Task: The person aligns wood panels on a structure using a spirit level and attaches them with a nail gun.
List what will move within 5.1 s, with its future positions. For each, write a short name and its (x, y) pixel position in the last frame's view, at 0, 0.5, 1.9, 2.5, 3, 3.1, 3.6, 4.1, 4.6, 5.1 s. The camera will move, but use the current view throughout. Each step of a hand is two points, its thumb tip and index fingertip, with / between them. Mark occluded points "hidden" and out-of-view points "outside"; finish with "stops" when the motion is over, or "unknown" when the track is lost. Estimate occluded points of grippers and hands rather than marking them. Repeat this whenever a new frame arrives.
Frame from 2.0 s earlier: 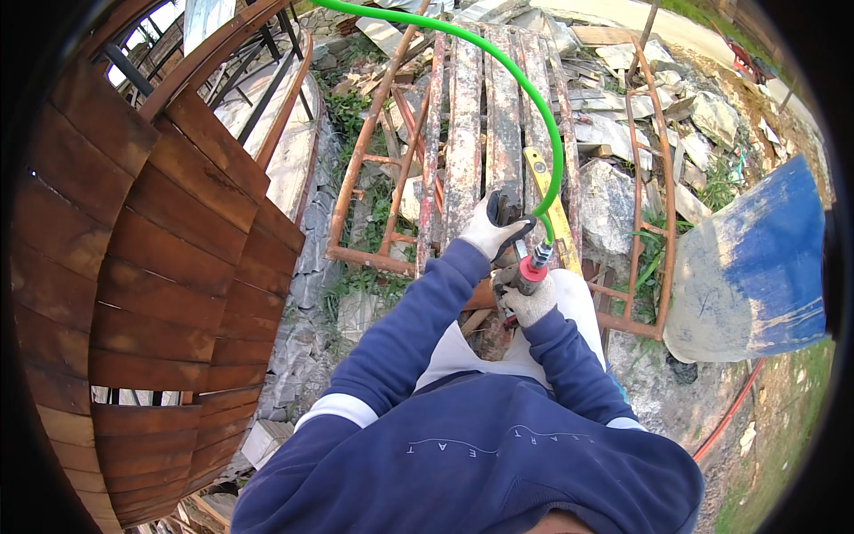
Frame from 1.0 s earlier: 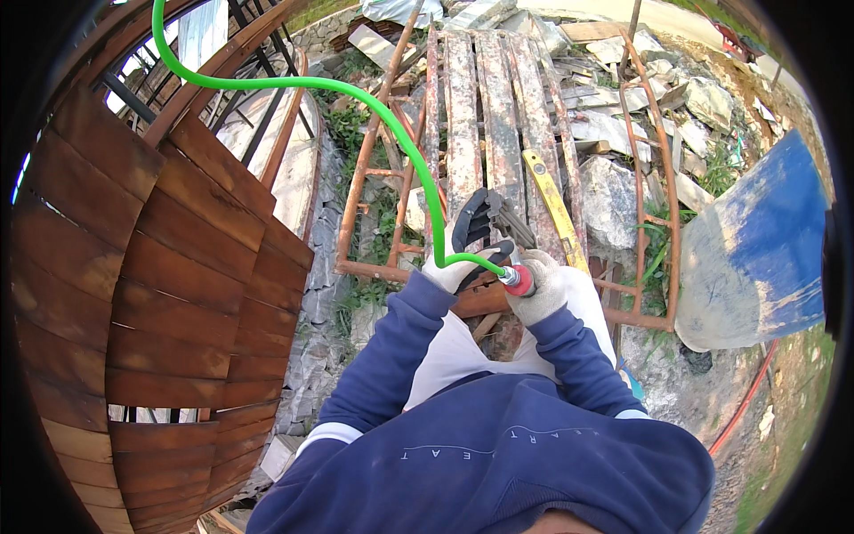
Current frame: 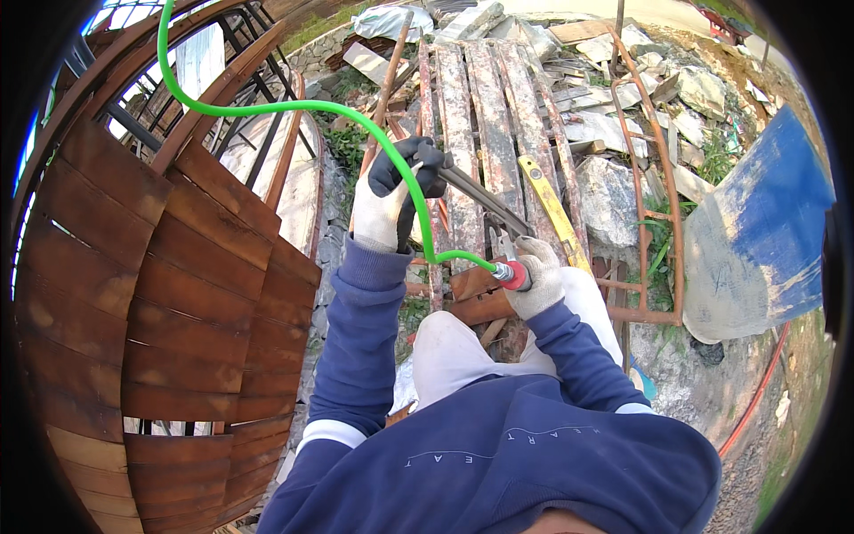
pneumatic nail gun with green hose: (502, 243) (496, 259) (508, 324) (510, 336) (491, 322) (505, 317) (537, 341) (526, 369) stops
left hand: (425, 166)/(422, 150) (464, 302)/(479, 302) (461, 252)/(468, 245) (417, 244)/(460, 229) (410, 202)/(450, 218) (439, 191)/(475, 212) (524, 224)/(527, 241) (508, 243)/(518, 251) (515, 242)/(521, 247) (507, 241)/(515, 245)
right hand: (512, 278)/(520, 259) (509, 290)/(500, 264) (565, 328)/(540, 325) (556, 336)/(533, 330) (595, 371)/(594, 341) (621, 373)/(625, 356) (603, 428)/(609, 428) (610, 419)/(611, 420) (610, 425)/(611, 424) (616, 433)/(622, 427)

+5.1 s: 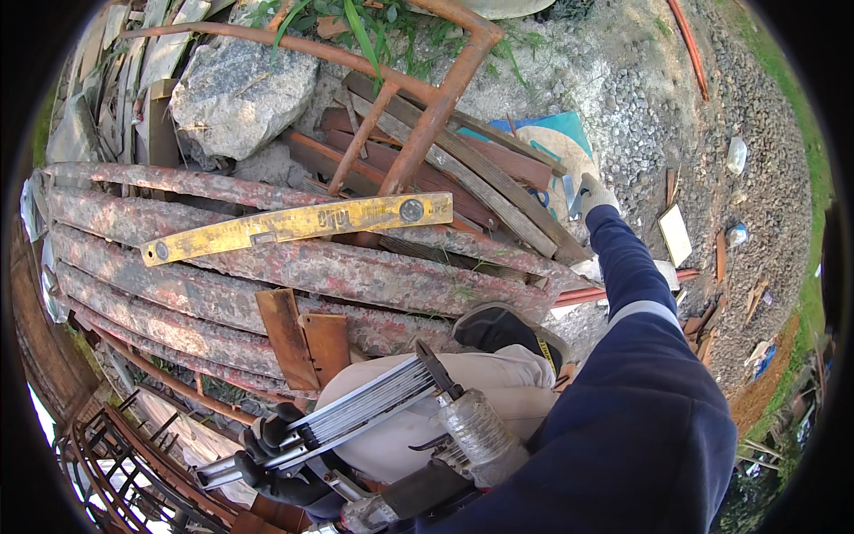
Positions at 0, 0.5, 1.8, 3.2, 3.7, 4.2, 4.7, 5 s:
pneumatic nail gun with green hose: (414, 443) (401, 416) (359, 528) (347, 510) outside outside outside (367, 485)
silver strip of nails: (575, 203) (563, 179) outside outside outside outside hidden hidden
left hand: (237, 464)/(240, 435) (241, 431)/(254, 418) outside/(297, 531) outside/(252, 520) outside outside outside/(230, 522) outside
right hand: (588, 191)/(585, 175) (591, 174)/(585, 148) (355, 511)/(333, 528) (388, 471)/(353, 440) (413, 460)/(353, 426) (413, 481)/(353, 448) (403, 492)/(343, 462) (402, 486)/(338, 456)

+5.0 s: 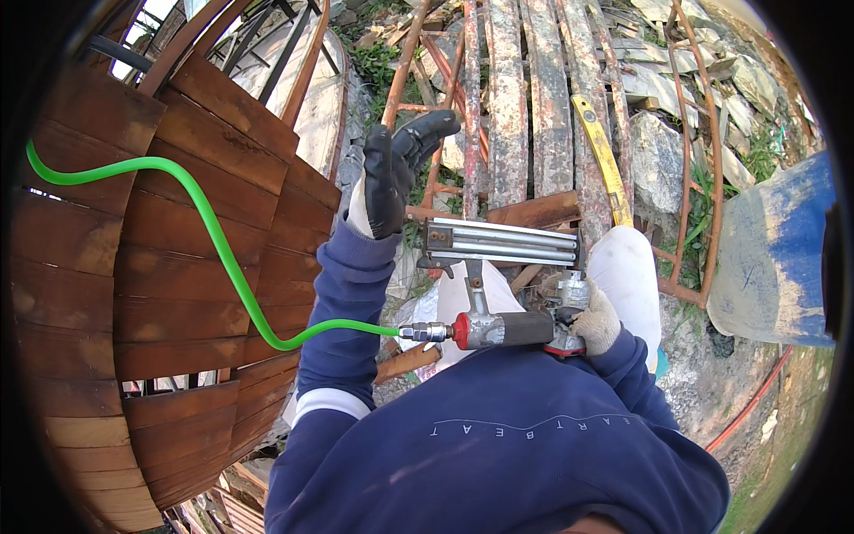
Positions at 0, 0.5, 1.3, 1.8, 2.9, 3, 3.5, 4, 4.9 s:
pneumatic nail gun with green hose: (507, 300) (519, 295) (561, 224) (658, 221) (654, 226) (644, 220) (609, 187) (574, 140) (202, 28)
brown wood panel: (534, 211) (534, 211) (534, 211) (534, 215) (530, 189) (480, 185) (461, 264) (291, 139) (125, 51)
left hand: (353, 124)/(431, 111) (476, 234)/(483, 233) (498, 236)/(516, 241) (493, 240)/(486, 234) (506, 216)/(495, 198) (460, 222)/(450, 204) (456, 288)/(442, 281) (295, 161)/(283, 160) (128, 55)/(105, 78)
right hand: (566, 328)/(559, 272) (582, 312)/(572, 262) (585, 223)/(562, 204) (678, 225)/(668, 208) (675, 230)/(662, 212) (665, 220)/(650, 203) (625, 189)/(612, 176) (587, 162)/(573, 145) (209, 51)/(214, 49)

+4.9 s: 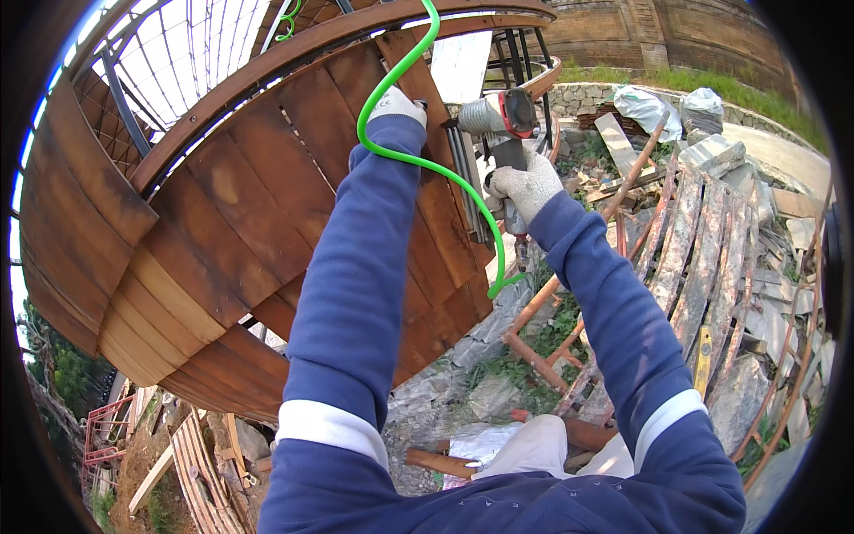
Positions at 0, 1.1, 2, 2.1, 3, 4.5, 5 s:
pneumatic nail gun with green hose: (496, 147) (506, 169) (504, 167) (505, 168) (500, 177) (576, 280) (549, 246)
brown wood panel: (422, 96) (425, 122) (430, 117) (431, 118) (432, 127) (430, 124) (439, 127)
left hand: (422, 102)/(392, 99) (420, 144)/(433, 101) (429, 118)/(433, 88) (429, 119)/(433, 87) (429, 109)/(436, 81) (456, 98)/(435, 87) (457, 92)/(445, 78)
right hand: (495, 173)/(496, 170) (504, 198)/(505, 186) (502, 195)/(499, 189) (504, 197)/(501, 190) (494, 210)/(493, 194) (561, 309)/(565, 291) (540, 280)/(542, 262)

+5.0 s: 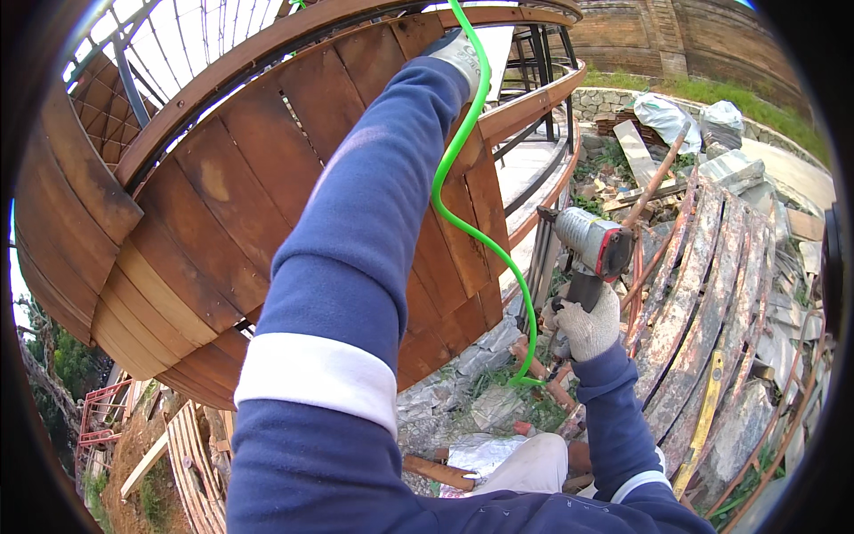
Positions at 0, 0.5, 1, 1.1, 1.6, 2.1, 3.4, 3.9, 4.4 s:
pneumatic nail gun with green hose: (576, 264) (518, 69) (492, 37) (492, 37) (480, 47) (469, 50) (629, 381) (620, 401) (613, 416)
brown wood panel: (460, 123) (447, 102) stops
left hand: (482, 86)/(469, 71) (286, 9)/(256, 32) (294, 0)/(264, 31) outside/(263, 29) outside/(264, 14) outside/(270, 11) outside outside outside
right hand: (564, 302)/(566, 281) (521, 106)/(520, 102) (488, 60)/(487, 59) (489, 60)/(488, 59) (479, 68)/(481, 61) (471, 76)/(477, 81) (655, 399)/(650, 394) (632, 423)/(624, 419) (639, 414)/(628, 416)

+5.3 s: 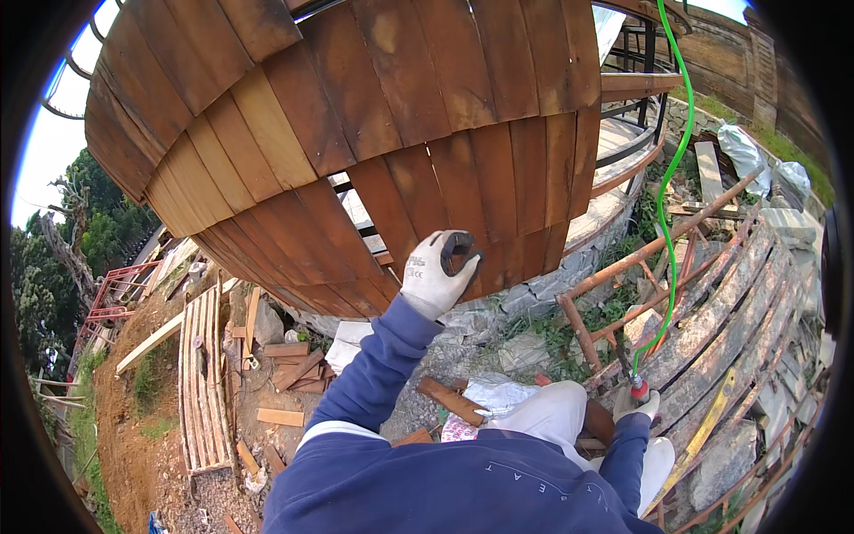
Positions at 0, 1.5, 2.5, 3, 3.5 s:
pneumatic nail gun with green hose: (632, 380) (648, 389) (709, 513) (652, 524) outside
left hand: (471, 255)/(463, 242) outside outside unknown
right hand: (658, 390)/(644, 388) (662, 388)/(660, 385) (730, 501)/(724, 500) (680, 517)/(673, 512) outside

